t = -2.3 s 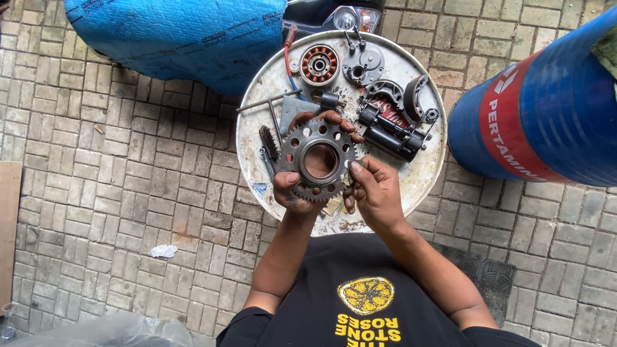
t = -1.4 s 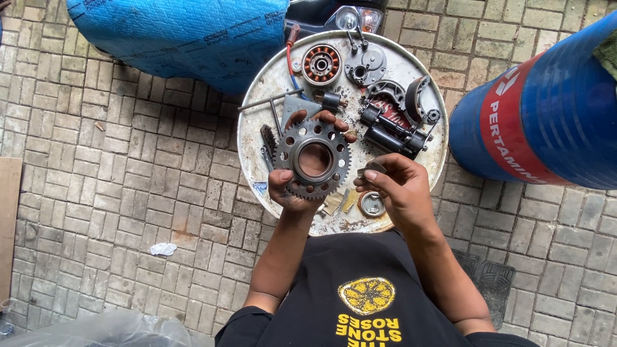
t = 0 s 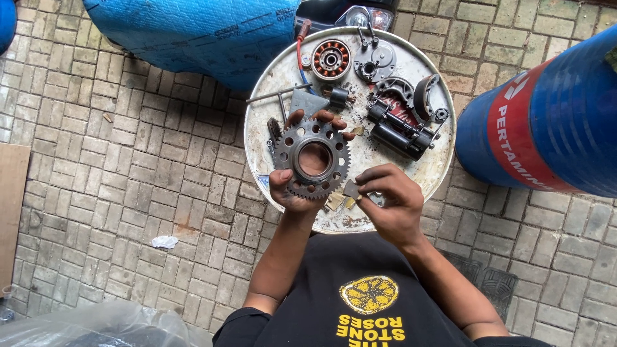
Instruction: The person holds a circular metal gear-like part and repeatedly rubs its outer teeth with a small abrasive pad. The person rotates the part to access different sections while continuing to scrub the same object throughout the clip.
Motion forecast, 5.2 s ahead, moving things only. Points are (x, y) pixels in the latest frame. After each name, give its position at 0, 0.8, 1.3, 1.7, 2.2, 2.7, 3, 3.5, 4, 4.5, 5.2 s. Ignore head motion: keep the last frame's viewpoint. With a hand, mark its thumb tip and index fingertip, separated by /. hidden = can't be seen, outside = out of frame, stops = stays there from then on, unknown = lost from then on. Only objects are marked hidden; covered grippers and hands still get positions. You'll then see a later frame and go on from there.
perforated metal gear: (312, 159) (322, 157) (318, 146) (317, 148) (322, 152) (325, 154) (326, 155) (326, 154) (317, 152) (321, 153) (325, 151)
small gray abrasive pad: (353, 190) (374, 171) (356, 178) (352, 191) (344, 186) (346, 189) (352, 181) (356, 178) (363, 182) (350, 183) (356, 181)
left hand: (289, 176)/(299, 110) (298, 171)/(312, 109) (293, 161)/(307, 100) (292, 164)/(304, 101) (301, 171)/(308, 105) (305, 175)/(312, 112) (306, 176)/(313, 112) (306, 179)/(311, 112) (299, 179)/(301, 109) (309, 182)/(305, 113) (310, 180)/(311, 111)
right hand: (354, 193)/(359, 190) (370, 173)/(372, 172) (354, 186)/(366, 168) (354, 199)/(357, 202) (343, 184)/(352, 184) (342, 185)/(356, 193) (351, 175)/(365, 184) (350, 177)/(365, 184) (360, 179)/(365, 178) (347, 180)/(355, 179) (351, 175)/(364, 181)

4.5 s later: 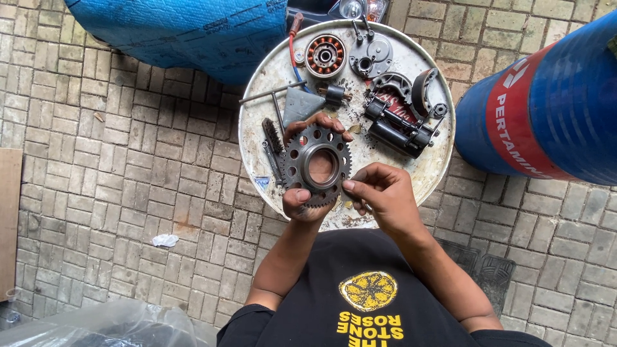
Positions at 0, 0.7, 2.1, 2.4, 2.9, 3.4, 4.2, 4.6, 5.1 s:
left hand: (306, 196)/(299, 124) (307, 193)/(305, 122) (307, 193)/(306, 118) (304, 193)/(303, 120) (300, 187)/(300, 115) (303, 185)/(298, 116) (301, 187)/(297, 115) (302, 187)/(298, 114) (296, 182)/(306, 110)
right hand: (345, 185)/(353, 184) (349, 181)/(363, 186) (343, 187)/(358, 194) (343, 187)/(360, 193) (349, 177)/(364, 184) (353, 173)/(365, 181) (343, 184)/(356, 193) stops

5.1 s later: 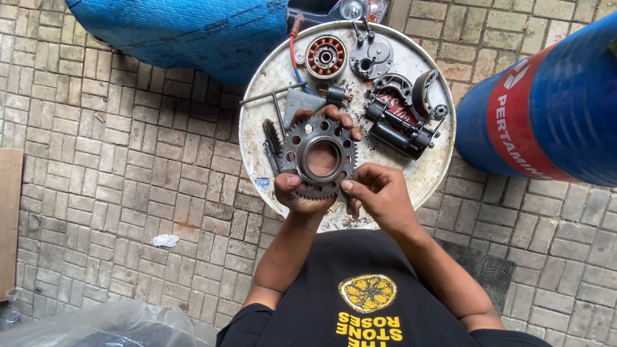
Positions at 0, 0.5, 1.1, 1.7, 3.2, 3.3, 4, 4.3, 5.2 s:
small gray abrasive pad: (345, 192) (351, 196) (362, 179) (347, 193) (344, 193) (348, 185) (344, 193) (349, 177) (358, 173)
left hand: (297, 184)/(308, 112) (302, 188)/(316, 113) (293, 180)/(308, 110) (300, 185)/(308, 113) (295, 191)/(302, 116) (297, 187)/(303, 113) (295, 185)/(305, 111) (298, 172)/(308, 102) (298, 171)/(304, 98)
right hand: (342, 183)/(350, 192) (346, 187)/(348, 197) (360, 178)/(355, 175) (342, 188)/(344, 184) (344, 185)/(345, 187) (352, 177)/(349, 184) (342, 185)/(346, 187) (355, 166)/(349, 175) (358, 168)/(356, 163)

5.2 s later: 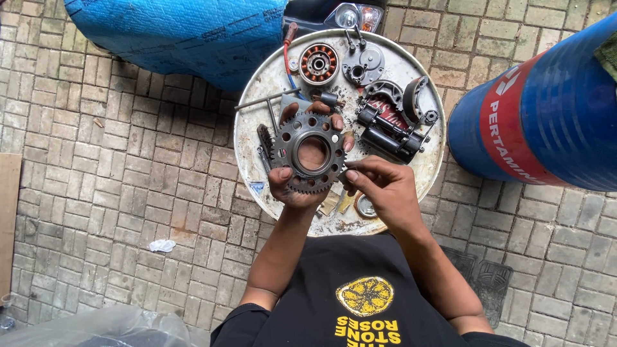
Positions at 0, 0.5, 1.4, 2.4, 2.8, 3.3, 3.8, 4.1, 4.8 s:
perforated metal gear: (309, 151) (371, 142) (353, 167) (307, 149) (301, 146) (300, 146) (307, 150) (311, 154) (317, 158)
small gray abrasive pad: (347, 177) (387, 175) (375, 185) (330, 176) (330, 168) (338, 169) (343, 176) (344, 180) hidden
left hand: (287, 174)/(292, 104) (349, 168)/(351, 96) (340, 198)/(331, 121) (292, 175)/(291, 103) (289, 172)/(285, 100) (281, 169)/(286, 100) (287, 175)/(293, 103) (291, 176)/(303, 105) (297, 177)/(309, 109)
right hand: (347, 172)/(345, 167) (385, 169)/(392, 166) (370, 179)/(380, 179) (325, 168)/(332, 171) (327, 166)/(334, 166) (334, 168)/(346, 163) (341, 174)/(347, 169) (343, 177)/(357, 151) (342, 179)/(361, 150)

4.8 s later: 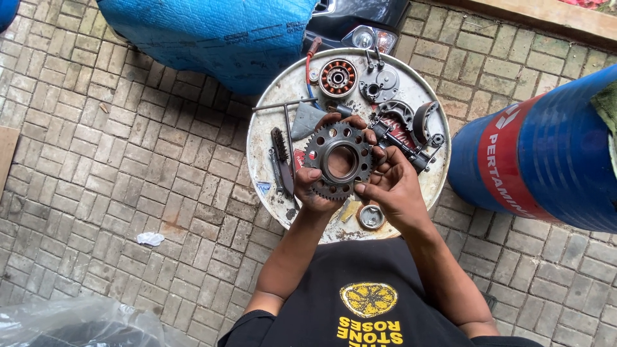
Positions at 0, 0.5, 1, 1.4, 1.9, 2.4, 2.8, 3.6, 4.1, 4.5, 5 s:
perforated metal gear: (338, 161) (340, 160) (341, 159) (344, 159) (344, 161) (347, 165) (348, 165) (343, 168) (332, 160) (323, 156) (314, 160)
small gray abrasive pad: hidden hidden hidden hidden hidden hidden hidden hidden (361, 194) (372, 181) (379, 183)
left hand: (317, 177)/(336, 116) (321, 174)/(339, 114) (319, 172)/(343, 114) (322, 174)/(348, 115) (320, 171)/(349, 115) (327, 178)/(354, 118) (327, 180)/(354, 118) (321, 181)/(352, 122) (309, 172)/(329, 112) (301, 164)/(311, 106) (269, 161)/(295, 112)
right hand: (354, 185)/(375, 160) (353, 181)/(379, 162) (358, 185)/(382, 168) (360, 182)/(388, 175) (355, 189)/(386, 184) (353, 191)/(378, 174) (355, 188)/(379, 174) (352, 201)/(378, 181) (357, 195)/(369, 178) (368, 183)/(375, 170) (374, 187)/(379, 181)

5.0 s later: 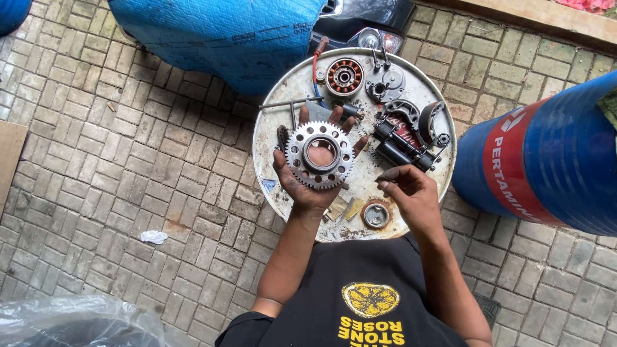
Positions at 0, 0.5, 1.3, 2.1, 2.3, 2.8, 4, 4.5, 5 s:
perforated metal gear: (320, 154) (322, 163) (326, 167) (327, 156) (326, 156) (327, 157) (325, 159) stops
small gray abrasive pad: (385, 180) (387, 195) (351, 194) (356, 184) (358, 181) (354, 188) (354, 178) (357, 173) (349, 187)
left hand: (277, 154)/(303, 107) (280, 157)/(307, 114) (302, 183)/(309, 122) (298, 171)/(314, 108) (301, 174)/(314, 109) (304, 176)/(315, 112) (299, 179)/(314, 115) stops
right hand: (379, 184)/(385, 178) (383, 196)/(386, 193) (350, 190)/(356, 195) (355, 180)/(363, 186) (358, 178)/(365, 184) (352, 187)/(361, 193) (352, 174)/(365, 184) (356, 170)/(376, 174) (347, 183)/(369, 191)

